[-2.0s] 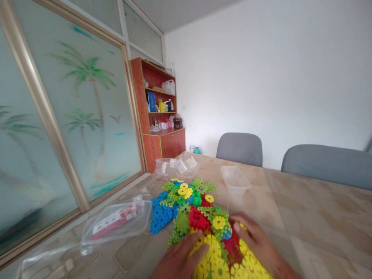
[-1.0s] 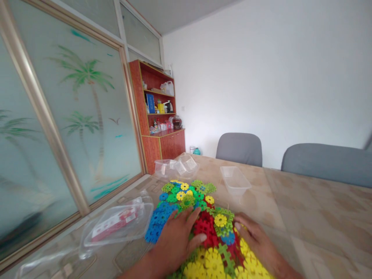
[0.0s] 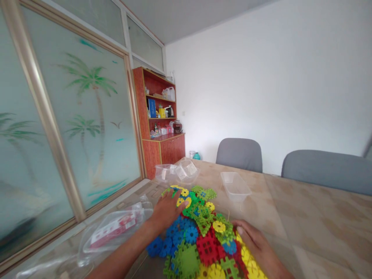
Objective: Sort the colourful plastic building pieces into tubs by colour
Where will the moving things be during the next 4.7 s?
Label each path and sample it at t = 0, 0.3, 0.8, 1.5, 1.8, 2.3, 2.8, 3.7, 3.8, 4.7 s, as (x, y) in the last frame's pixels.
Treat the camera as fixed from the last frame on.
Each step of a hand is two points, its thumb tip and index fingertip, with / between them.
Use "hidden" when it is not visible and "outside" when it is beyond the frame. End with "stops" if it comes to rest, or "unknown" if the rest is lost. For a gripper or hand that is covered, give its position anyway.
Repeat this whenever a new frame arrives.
pile of colourful plastic building pieces: (199, 236) (197, 234) (200, 239) (202, 237) (206, 243) (213, 243) (216, 238) (212, 246) (212, 246) (211, 243)
left hand: (186, 203)/(182, 192) (186, 193)/(180, 188) (195, 202)/(189, 196) (194, 200)/(190, 197) (220, 223)/(219, 215) (217, 207)/(213, 199) (217, 196)/(212, 192) (193, 247)/(189, 222) (190, 249)/(184, 225) (192, 221)/(183, 208)
right hand: (237, 227)/(230, 227) (237, 228)/(230, 228) (236, 228)/(229, 228) (238, 226)/(231, 220) (239, 227)/(232, 214) (250, 215)/(246, 227) (249, 216)/(246, 229) (250, 217)/(242, 223) stops

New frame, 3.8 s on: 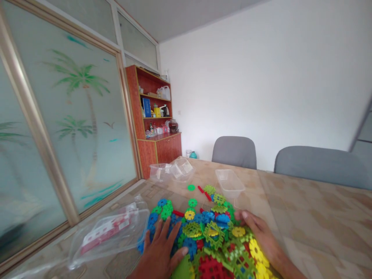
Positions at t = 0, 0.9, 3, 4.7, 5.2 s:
pile of colourful plastic building pieces: (206, 242) (205, 239) (221, 249) (218, 243) (219, 246)
left hand: (185, 246)/(180, 223) (187, 219)/(179, 206) unknown
right hand: (243, 213)/(236, 219) (242, 213)/(235, 220) (245, 247)/(238, 263) (272, 231)/(270, 245) (271, 231)/(270, 245)

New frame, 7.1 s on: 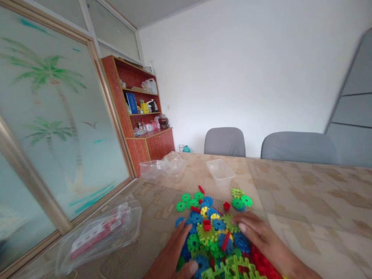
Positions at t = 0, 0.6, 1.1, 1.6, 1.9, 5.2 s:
pile of colourful plastic building pieces: (214, 240) (225, 240) (224, 232) (222, 226) (221, 229) (213, 235)
left hand: (190, 265)/(189, 227) outside/(218, 253) unknown
right hand: (239, 225)/(230, 226) (248, 221)/(238, 222) unknown

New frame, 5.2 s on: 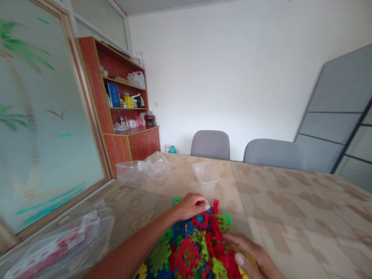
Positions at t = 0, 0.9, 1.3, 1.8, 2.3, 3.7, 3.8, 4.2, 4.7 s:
pile of colourful plastic building pieces: (195, 244) hidden hidden (199, 258) (207, 254) (197, 230) stops

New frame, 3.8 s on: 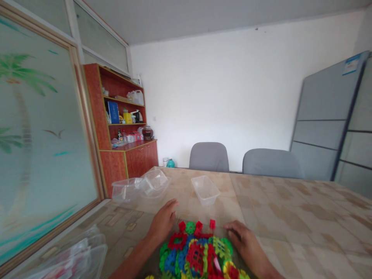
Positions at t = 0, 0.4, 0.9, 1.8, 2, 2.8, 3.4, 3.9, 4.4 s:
clear rectangular plastic tub: (205, 190) (205, 190) (209, 188) (222, 196) (222, 196) (246, 206) (266, 214) stops
left hand: (173, 213)/(180, 205) (184, 218)/(188, 221) (185, 218)/(188, 221) (183, 218)/(187, 221) (182, 217)/(187, 220) (181, 216)/(185, 219) (164, 201)/(170, 187) (148, 196)/(156, 187) (144, 196)/(153, 184)
right hand: (228, 228)/(223, 230) (228, 213)/(220, 192) (226, 211)/(218, 196) (241, 193)/(242, 191) (232, 198)/(234, 196) unknown

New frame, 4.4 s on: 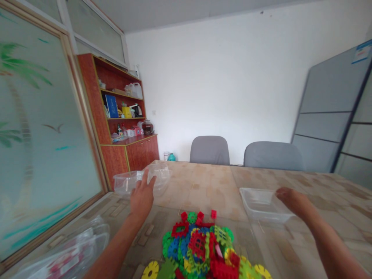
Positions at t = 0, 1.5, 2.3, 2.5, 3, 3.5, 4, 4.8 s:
clear rectangular plastic tub: (266, 205) (271, 203) (271, 203) (271, 203) (271, 203) (271, 203) (271, 203) (282, 199)
clear plastic tub: (156, 174) (191, 189) (192, 189) (191, 190) (212, 193) (217, 200) (225, 195) (231, 208)
clear plastic tub: (159, 184) (159, 184) (167, 181) (169, 181) (196, 180) (212, 184) (207, 180) (219, 185)
left hand: (145, 188)/(154, 177) (186, 202)/(190, 201) unknown
right hand: (277, 194)/(275, 195) (237, 190)/(231, 190) (213, 209)/(196, 195) (207, 203)/(195, 195) (216, 205)/(214, 209) (220, 213)/(216, 218) (238, 204)/(231, 208) (260, 193)/(252, 190)

